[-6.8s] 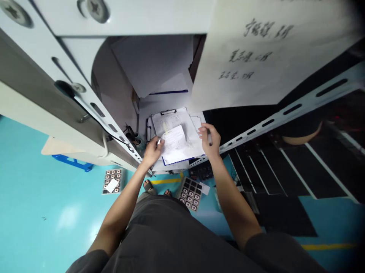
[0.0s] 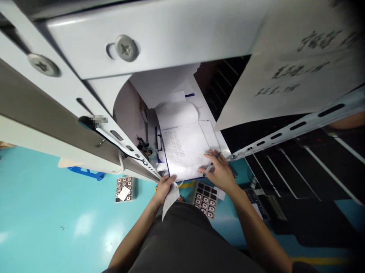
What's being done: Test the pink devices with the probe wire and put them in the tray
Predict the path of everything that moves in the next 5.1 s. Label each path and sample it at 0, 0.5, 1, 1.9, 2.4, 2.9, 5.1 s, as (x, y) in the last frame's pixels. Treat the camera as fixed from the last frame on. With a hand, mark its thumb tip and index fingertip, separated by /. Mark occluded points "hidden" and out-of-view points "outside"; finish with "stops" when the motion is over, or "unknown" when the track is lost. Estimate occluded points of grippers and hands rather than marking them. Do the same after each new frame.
small white paper slip: (171, 199) (171, 199) (172, 200) (169, 202) (167, 204) (169, 200) (164, 203)
black and gray pen: (210, 166) (210, 167) (211, 167) (213, 156) (206, 141) (200, 124) hidden
right hand: (200, 168)/(203, 155) (202, 171)/(203, 157) (201, 171)/(202, 158) (203, 157)/(203, 159) unknown

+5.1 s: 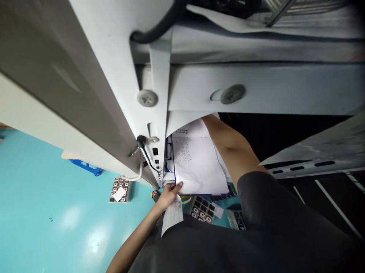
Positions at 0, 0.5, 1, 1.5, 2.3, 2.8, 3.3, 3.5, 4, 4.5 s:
small white paper slip: (172, 215) (174, 212) (178, 208) (182, 205) stops
black and gray pen: hidden (201, 138) (220, 160) (207, 165) (204, 168) (203, 169) (204, 168) (210, 167) stops
left hand: (184, 182)/(173, 192) (188, 183)/(182, 191) unknown

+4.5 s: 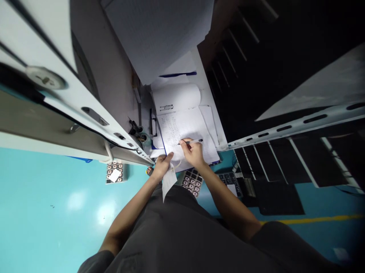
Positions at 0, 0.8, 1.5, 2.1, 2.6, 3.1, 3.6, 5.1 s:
black and gray pen: (190, 142) (204, 137) (197, 141) (197, 140) (195, 142) (192, 142) (194, 141) (198, 141)
right hand: (180, 141)/(180, 145) (197, 134)/(193, 136) (187, 138)/(185, 142) (188, 138)/(186, 142) (184, 141)/(184, 144) (183, 141)/(182, 144) (184, 140)/(183, 145) (188, 139)/(187, 144)

